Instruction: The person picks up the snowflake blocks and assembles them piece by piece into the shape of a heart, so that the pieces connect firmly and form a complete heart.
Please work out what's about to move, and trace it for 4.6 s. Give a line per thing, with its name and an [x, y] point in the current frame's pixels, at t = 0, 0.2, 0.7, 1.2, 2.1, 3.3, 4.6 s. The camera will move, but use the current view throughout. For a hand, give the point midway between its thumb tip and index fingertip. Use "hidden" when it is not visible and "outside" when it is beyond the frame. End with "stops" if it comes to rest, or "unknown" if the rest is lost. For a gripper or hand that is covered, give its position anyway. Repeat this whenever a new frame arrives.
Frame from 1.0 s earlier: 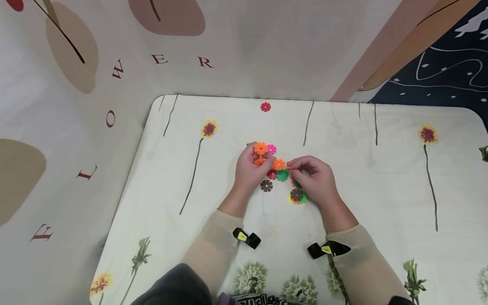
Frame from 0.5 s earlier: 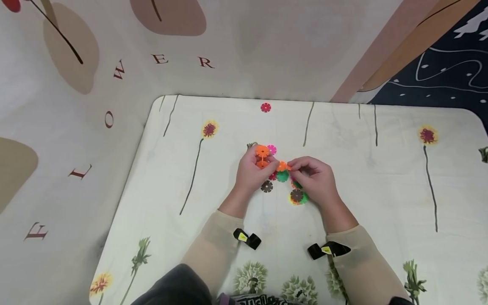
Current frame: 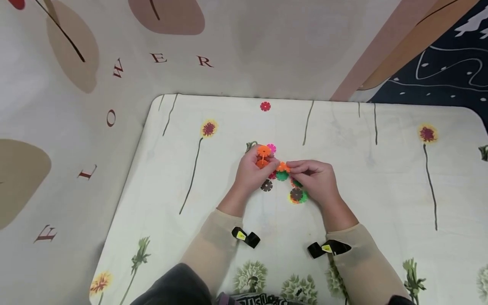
orange snowflake block chain: [268, 161] [267, 161] [267, 163] [269, 161] [267, 162] [269, 165] [276, 177]
left hand: [269, 158] [269, 158] [268, 161] [266, 154] [256, 147] [267, 156] [271, 164]

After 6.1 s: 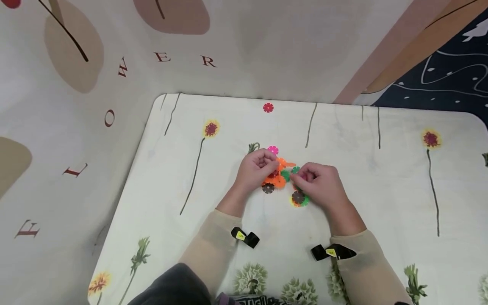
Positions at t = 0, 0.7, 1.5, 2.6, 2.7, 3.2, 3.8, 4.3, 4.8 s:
orange snowflake block: hidden hidden [296, 186] [302, 178] [302, 177] [302, 169] stops
brown snowflake block: [298, 197] [299, 195] [306, 184] stops
pink snowflake block: hidden [299, 173] [304, 164] stops
right hand: [289, 178] [287, 201] [290, 189] [297, 182] [297, 180] [297, 169] stops

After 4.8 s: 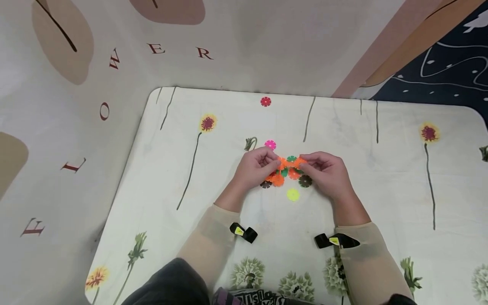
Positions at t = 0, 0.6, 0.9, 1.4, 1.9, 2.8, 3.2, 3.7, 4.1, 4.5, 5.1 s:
orange snowflake block chain: [277, 177] [277, 177] [277, 179] [277, 179] [277, 186] stops
orange snowflake block: [300, 163] [300, 163] [299, 164] [299, 163] [293, 167] [285, 166] stops
orange snowflake block: [294, 174] [294, 174] [294, 174] [294, 174] [294, 174] [294, 174] [294, 174] [294, 173] [295, 172] [298, 168] [296, 162]
right hand: [294, 161] [294, 163] [294, 164] [294, 162] [289, 162] [285, 174] [285, 176] [285, 177] [288, 175] [286, 171] [291, 162]

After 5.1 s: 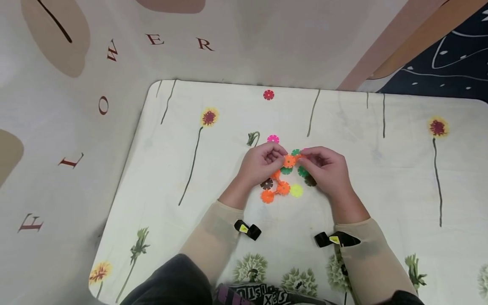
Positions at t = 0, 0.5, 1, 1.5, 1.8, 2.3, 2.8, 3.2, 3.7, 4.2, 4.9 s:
right hand: [294, 157] [294, 157] [295, 158] [293, 164] [291, 167] [291, 167] [289, 164] [289, 167] [294, 162] stops

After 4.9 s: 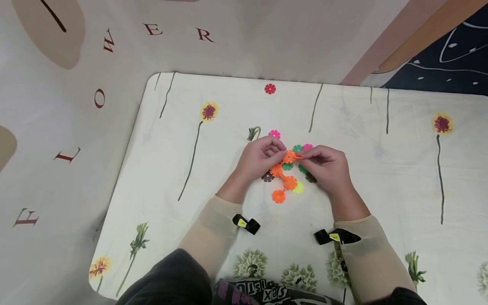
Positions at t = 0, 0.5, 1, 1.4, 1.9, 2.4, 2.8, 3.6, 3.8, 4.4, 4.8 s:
orange snowflake block: [289, 157] [289, 157] [279, 148] [280, 148] [281, 150] [282, 151] [282, 151] [283, 151] stops
orange snowflake block: [299, 157] [299, 156] [289, 145] [289, 146] [290, 148] [290, 149] [290, 149] [291, 149] [291, 150] [294, 152] [294, 153]
green snowflake block: [303, 168] [303, 168] [303, 168] [303, 168] [303, 168] [303, 168] [302, 169] [299, 171] [299, 169] [303, 153] [302, 154]
left hand: [278, 153] [278, 151] [269, 140] [269, 141] [271, 143] [272, 143] [272, 144] [272, 144] [272, 144] [275, 147] [276, 148]
right hand: [294, 160] [294, 156] [306, 145] [299, 150] [298, 150] [298, 151] [296, 159] [296, 170] [297, 167] [304, 150] [302, 151]

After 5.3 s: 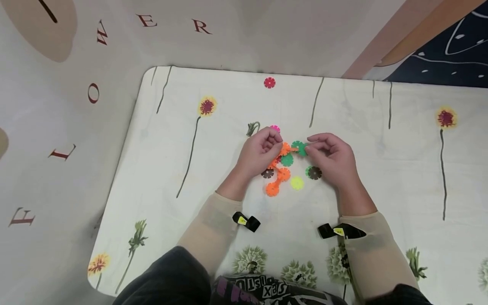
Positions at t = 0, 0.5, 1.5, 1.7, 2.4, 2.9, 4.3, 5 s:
left hand: [275, 144] [275, 144] [272, 141] [273, 141] [273, 142] [272, 141] [268, 137] [268, 138]
right hand: [301, 144] [300, 147] [301, 145] [301, 145] [299, 144] [300, 140] [283, 156] [286, 154]

